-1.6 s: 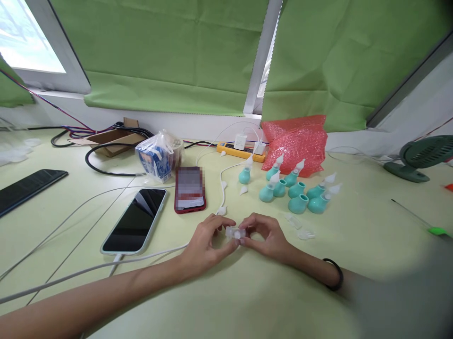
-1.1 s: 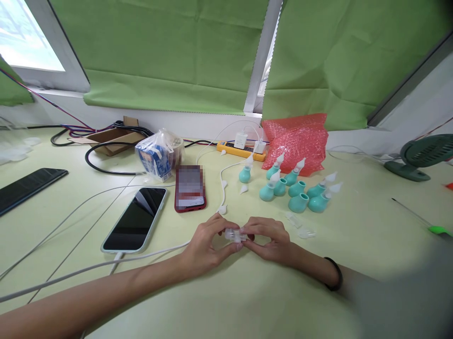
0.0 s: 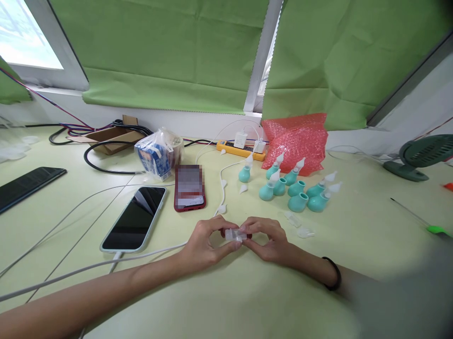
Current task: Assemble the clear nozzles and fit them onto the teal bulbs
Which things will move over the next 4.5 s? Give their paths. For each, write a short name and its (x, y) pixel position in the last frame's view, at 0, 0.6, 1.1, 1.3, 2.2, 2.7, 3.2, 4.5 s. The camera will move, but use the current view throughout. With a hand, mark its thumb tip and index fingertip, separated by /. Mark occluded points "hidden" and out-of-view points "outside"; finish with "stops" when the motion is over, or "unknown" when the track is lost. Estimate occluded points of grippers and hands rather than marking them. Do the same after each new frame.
teal bulb: (297, 202) (297, 202) (297, 202) (295, 202) (245, 236) (230, 226) (221, 233) (221, 236)
clear nozzle tube: (236, 235) (233, 237) (231, 231) (226, 221) (235, 229) (249, 224) (245, 227) (246, 232)
left hand: (240, 244)/(241, 231) (241, 244)/(241, 235) (239, 240)/(236, 227) (233, 230)/(232, 218) (236, 236)/(233, 224) (235, 235)/(235, 220) (237, 238)/(234, 229) (241, 243)/(238, 232)
right hand: (242, 241)/(244, 239) (244, 244)/(237, 235) (297, 198)/(298, 192) (299, 199)/(299, 199) (244, 239)/(238, 226) (255, 228)/(249, 220) (255, 234)/(246, 222) (256, 240)/(246, 225)

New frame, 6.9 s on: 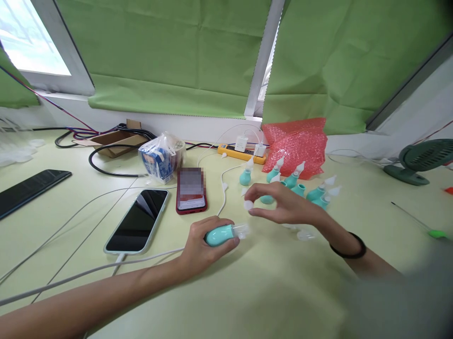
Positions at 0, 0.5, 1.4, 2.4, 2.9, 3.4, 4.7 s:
teal bulb: (219, 235) (217, 238) (218, 245) (269, 205) (272, 211) (271, 231) (291, 209)
clear nozzle tube: (241, 232) (239, 230) (238, 238) (275, 195) (284, 216) (282, 252) (298, 199)
white pointed nozzle tip: (248, 204) (252, 222) (252, 231) (278, 188) (293, 220) (288, 265) (305, 194)
left hand: (237, 241)/(235, 232) (235, 240)/(233, 230) (237, 249)/(235, 235) (222, 240)/(237, 246) (228, 240)/(238, 240) (228, 240)/(237, 240) (226, 237)/(235, 239)
right hand: (252, 214)/(247, 207) (253, 236)/(246, 224) (251, 244)/(246, 237) (274, 194)/(275, 195) (299, 217)/(286, 194) (291, 232)/(262, 235) (304, 232)/(299, 223)

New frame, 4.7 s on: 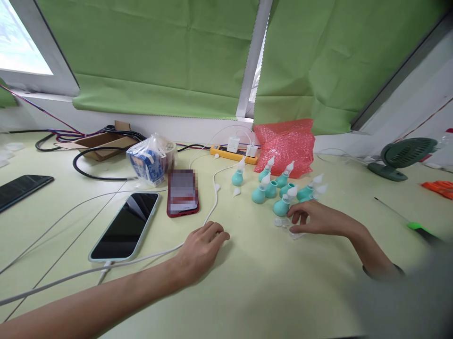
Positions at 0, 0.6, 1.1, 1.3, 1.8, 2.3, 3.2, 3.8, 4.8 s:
clear nozzle tube: (297, 234) (300, 241) (244, 239) (240, 241) (234, 218) stops
clear nozzle tube: (281, 222) (281, 222) (281, 222) (281, 222) (278, 221) (249, 230) (234, 238) stops
left hand: (217, 238)/(227, 240) (221, 239)/(228, 241) (225, 242)/(232, 244) (225, 243)/(234, 238) (222, 248)/(234, 250) (223, 245)/(234, 248) (226, 241)/(234, 239) (227, 241)/(236, 238) (226, 233)/(227, 232)
right hand: (293, 230)/(289, 221) (311, 251)/(296, 232) (251, 258)/(236, 230) (245, 256)/(232, 232) (279, 228)/(270, 218) (252, 231)/(249, 227) (234, 240)/(238, 242) (237, 233)/(240, 239) (236, 241)/(237, 238)

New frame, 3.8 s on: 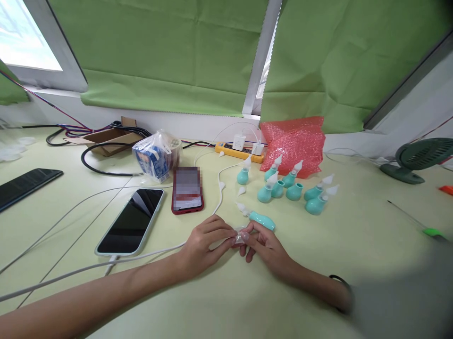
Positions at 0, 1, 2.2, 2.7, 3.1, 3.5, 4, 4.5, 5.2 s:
left hand: (233, 241)/(242, 238) (231, 232)/(232, 232) (235, 235)/(240, 235) (232, 229)/(227, 237) (233, 230)/(230, 238) (232, 230)/(227, 241) (235, 232)/(231, 240) (238, 235)/(241, 238) (241, 238)/(245, 250)

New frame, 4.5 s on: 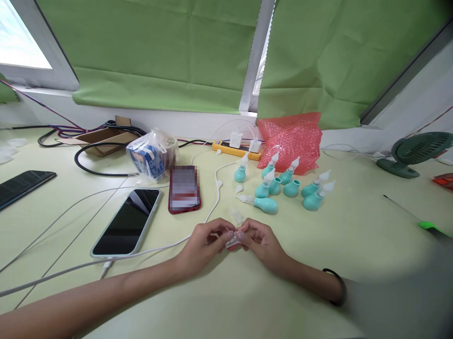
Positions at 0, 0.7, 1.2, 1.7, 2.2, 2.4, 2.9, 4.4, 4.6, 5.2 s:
clear nozzle tube: (234, 240) (235, 238) (234, 237) (228, 230) (230, 235) (230, 231) (228, 225) (227, 250) (225, 247) (229, 239)
teal bulb: (275, 187) (275, 187) (275, 187) (275, 187) (275, 187) (277, 188) (270, 209) (246, 247) (257, 240) (252, 242)
left hand: (234, 233)/(237, 236) (237, 237)/(241, 248) (236, 236)/(244, 249) (232, 235)/(235, 235) (233, 243)/(234, 247) (233, 240)/(235, 229) (226, 224)/(227, 241) (223, 258)/(221, 265) (224, 255)/(215, 260) (229, 232)/(218, 253)
right hand: (236, 235)/(241, 240) (240, 237)/(241, 238) (240, 236)/(242, 238) (244, 236)/(245, 217) (283, 189)/(286, 183) (276, 186)/(276, 177) (273, 213)/(284, 200) (240, 249)/(235, 245) (240, 246)/(242, 231) (236, 248)/(238, 238)

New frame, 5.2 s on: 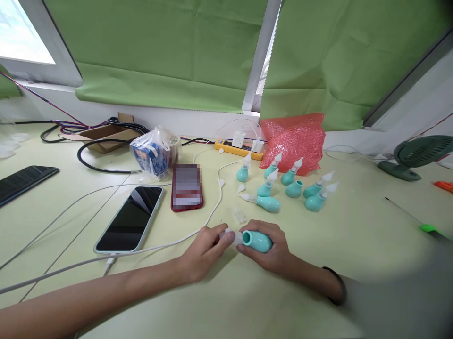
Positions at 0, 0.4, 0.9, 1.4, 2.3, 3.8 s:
clear nozzle tube: (233, 237) (233, 237) (234, 244) (236, 251) (223, 236) (227, 231)
teal bulb: (257, 241) (255, 242) (253, 244) (253, 247) (219, 245) (215, 240)
white pointed nozzle tip: (241, 186) (241, 186) (241, 186) (241, 186) (242, 189) (236, 227)
left hand: (233, 231)/(222, 251) (240, 239)/(226, 255) (239, 249)/(230, 256) (241, 258)/(239, 255) (235, 240)/(229, 229) (233, 237)/(232, 239)
right hand: (240, 247)/(243, 237) (247, 243)/(244, 239) (248, 247)/(242, 244) (244, 263)/(242, 253) (247, 197)/(241, 195) (239, 229)/(234, 224)

